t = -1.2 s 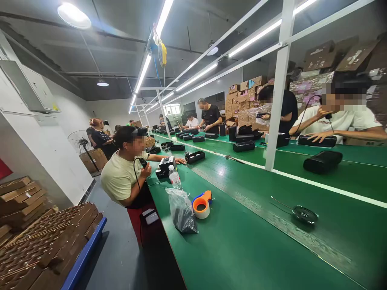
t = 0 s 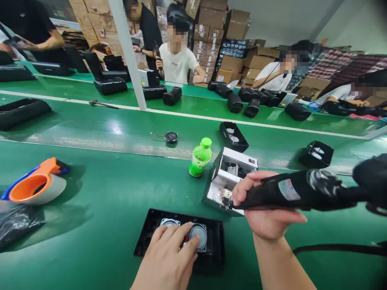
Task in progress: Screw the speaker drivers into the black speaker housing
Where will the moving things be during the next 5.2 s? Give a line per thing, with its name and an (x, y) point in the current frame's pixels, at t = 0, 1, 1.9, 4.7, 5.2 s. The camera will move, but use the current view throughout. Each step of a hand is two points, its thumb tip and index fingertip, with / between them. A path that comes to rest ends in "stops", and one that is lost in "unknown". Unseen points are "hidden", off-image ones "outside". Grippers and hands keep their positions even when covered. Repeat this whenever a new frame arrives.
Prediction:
black electric screwdriver: (290, 192) (284, 219) (282, 212) hidden (278, 202)
black speaker housing with two drivers: (180, 240) (177, 246) (171, 250) (172, 217) (182, 243)
left hand: (193, 247)/(199, 240) (194, 249)/(201, 236) (192, 242)/(202, 233) unknown
right hand: (324, 226)/(251, 178) (336, 245)/(266, 187) (296, 206)/(275, 187) unknown

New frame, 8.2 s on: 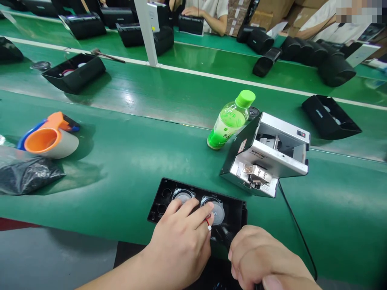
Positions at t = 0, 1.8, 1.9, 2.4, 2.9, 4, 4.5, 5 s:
black electric screwdriver: (263, 284) (336, 220) (310, 208) (276, 194) (275, 179) hidden outside (276, 273)
black speaker housing with two drivers: (198, 212) (204, 210) (204, 209) (206, 210) (205, 207) (198, 209) (200, 209) (210, 207)
left hand: (210, 231)/(216, 220) (213, 234)/(211, 226) (213, 234)/(212, 224) (214, 236)/(213, 224) (212, 240)/(213, 224) (193, 210)/(203, 205) (187, 197)/(196, 192) (193, 200)/(197, 192)

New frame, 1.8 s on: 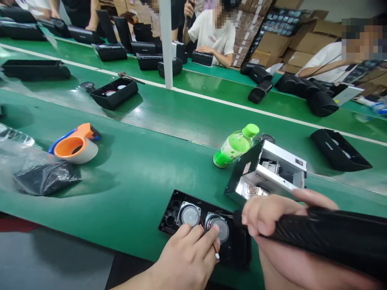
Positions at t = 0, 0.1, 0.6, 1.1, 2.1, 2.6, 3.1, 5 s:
black electric screwdriver: (323, 236) (305, 226) (279, 214) (278, 201) outside outside (282, 283) outside
left hand: (218, 253)/(217, 244) (219, 252)/(217, 242) (220, 255)/(218, 242) (217, 259)/(218, 242) (202, 225)/(211, 221) (195, 212)/(204, 207) (200, 215)/(204, 208) (178, 221)/(191, 208)
right hand: outside/(307, 196) outside/(272, 187) (331, 241)/(250, 186) (323, 237)/(232, 187) unknown

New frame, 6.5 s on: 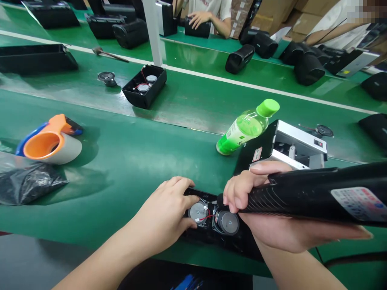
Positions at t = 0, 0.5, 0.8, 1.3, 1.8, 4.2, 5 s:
black electric screwdriver: (317, 195) (306, 194) (309, 195) (314, 193) (322, 203) hidden outside
black speaker housing with two drivers: (215, 221) (216, 221) (216, 221) (215, 219) (216, 220) (235, 234) (233, 234)
left hand: (191, 220)/(198, 208) (192, 221)/(199, 207) (193, 220)/(199, 205) (194, 221)/(198, 206) (195, 220)/(198, 206) (217, 237)/(220, 213) (217, 235)/(218, 214)

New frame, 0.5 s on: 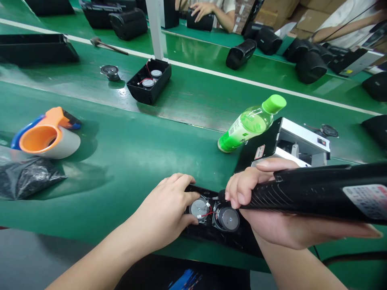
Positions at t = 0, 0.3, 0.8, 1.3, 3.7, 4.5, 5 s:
black electric screwdriver: (317, 192) (321, 193) (326, 191) (335, 202) hidden outside outside
black speaker housing with two drivers: (216, 217) (216, 218) (216, 216) (216, 217) (235, 230) stops
left hand: (193, 218)/(199, 204) (193, 216)/(199, 202) (194, 217)/(198, 202) (195, 217)/(198, 203) (217, 234)/(220, 210) (217, 232)/(218, 211) (217, 233)/(219, 214)

